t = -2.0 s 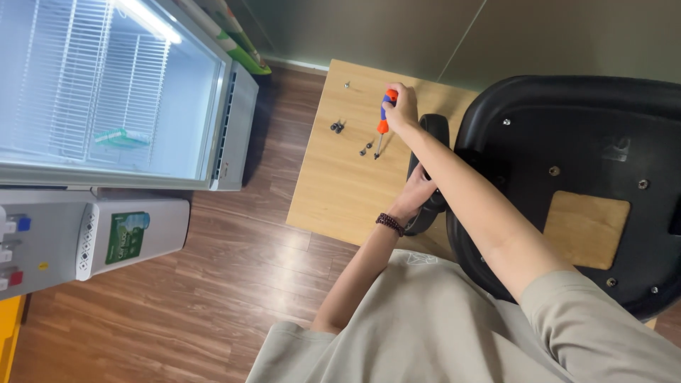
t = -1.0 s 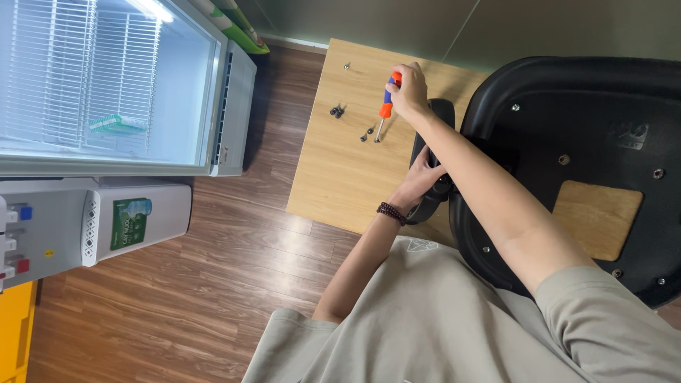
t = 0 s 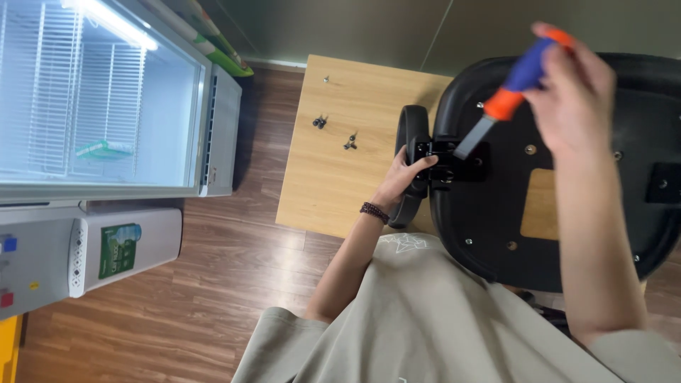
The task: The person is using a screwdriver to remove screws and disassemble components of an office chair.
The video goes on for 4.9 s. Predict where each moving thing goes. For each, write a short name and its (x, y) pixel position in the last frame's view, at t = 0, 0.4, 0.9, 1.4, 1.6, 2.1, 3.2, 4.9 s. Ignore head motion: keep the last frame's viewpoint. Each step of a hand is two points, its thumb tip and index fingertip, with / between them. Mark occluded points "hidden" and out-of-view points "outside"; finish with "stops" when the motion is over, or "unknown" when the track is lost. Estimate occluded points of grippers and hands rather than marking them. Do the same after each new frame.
orange and blue screwdriver: (511, 94) (574, 95) (502, 60) (502, 59) (501, 59) (499, 57) (505, 61) hidden
black chair seat: (553, 170) (553, 170) (547, 179) (548, 177) (549, 177) (547, 175) (553, 180) (504, 174)
black loop armrest: (411, 163) (421, 171) (413, 178) (408, 190) (392, 199) (307, 215) (330, 214) (347, 203)
left hand: (434, 158)/(427, 148) (427, 156)/(426, 146) (418, 165)/(416, 154) (414, 179)/(411, 172) (399, 196)/(396, 183) (335, 257)/(323, 233) (333, 262)/(337, 231) (433, 185)/(420, 170)
right hand: (557, 51)/(543, 35) (534, 116)/(572, 60) (503, 103)/(492, 66) (504, 98)/(494, 66) (504, 99)/(494, 67) (501, 96)/(491, 64) (506, 100)/(497, 68) unknown

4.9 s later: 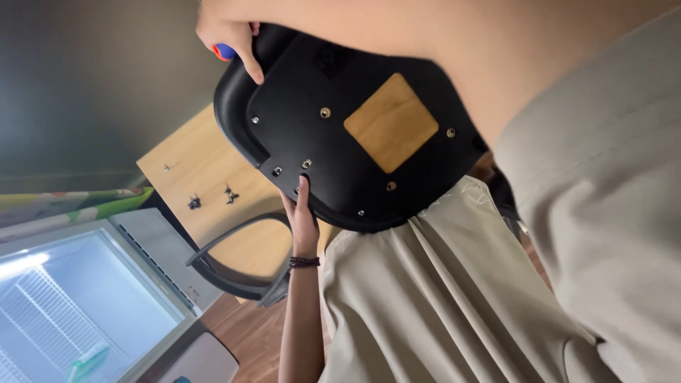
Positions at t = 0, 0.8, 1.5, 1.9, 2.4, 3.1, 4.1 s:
orange and blue screwdriver: hidden (248, 48) (250, 36) outside (481, 5) (404, 15) (399, 15)
black chair seat: (362, 112) (377, 115) (379, 105) (370, 113) (364, 103) (343, 111) (348, 113)
black loop armrest: hidden hidden outside outside outside (498, 48) (490, 54)
left hand: (300, 182)/(288, 170) (306, 185)/(295, 170) (311, 185)/(296, 167) (307, 185)/(293, 169) (294, 185)/(282, 170) (277, 187)/(267, 173) (283, 182)/(276, 170)

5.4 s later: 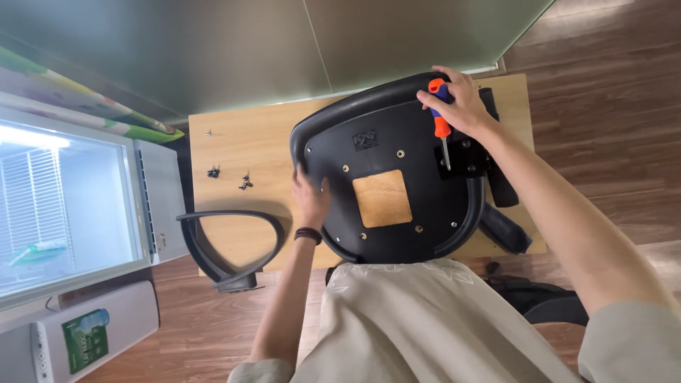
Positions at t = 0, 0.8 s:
orange and blue screwdriver: (442, 119) (479, 131)
left hand: (329, 180)/(302, 165) (427, 164)/(432, 118)
right hand: (419, 100)/(429, 110) (474, 116)/(475, 116)

